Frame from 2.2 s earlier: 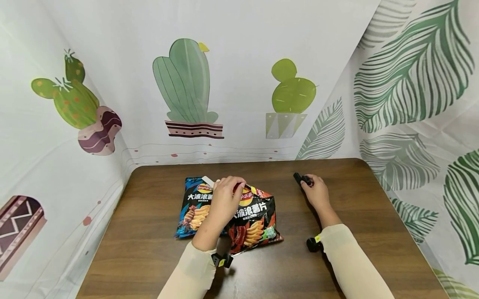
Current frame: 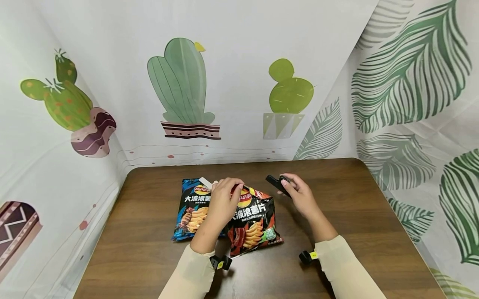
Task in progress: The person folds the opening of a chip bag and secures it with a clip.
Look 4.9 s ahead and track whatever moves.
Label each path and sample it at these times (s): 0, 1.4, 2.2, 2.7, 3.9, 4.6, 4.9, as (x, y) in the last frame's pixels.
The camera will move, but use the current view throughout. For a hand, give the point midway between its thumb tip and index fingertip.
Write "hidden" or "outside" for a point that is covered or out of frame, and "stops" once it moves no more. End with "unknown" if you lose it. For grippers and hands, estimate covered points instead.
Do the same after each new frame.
black bag clip: (278, 184) (274, 190) (272, 191) (270, 191) (265, 193) (264, 197) (264, 197)
right hand: (284, 179) (280, 185) (278, 186) (277, 186) (272, 188) (272, 194) (272, 195)

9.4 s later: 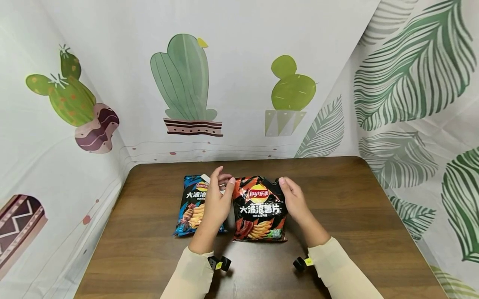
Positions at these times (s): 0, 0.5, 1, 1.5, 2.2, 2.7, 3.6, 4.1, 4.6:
left hand: (230, 172) (233, 178) (241, 186) (248, 193) (249, 196) (249, 195) (245, 194) (244, 197) (247, 200)
right hand: (281, 184) (283, 182) (284, 180) (285, 179) (286, 180) (284, 182) (281, 197) (283, 195) (285, 192)

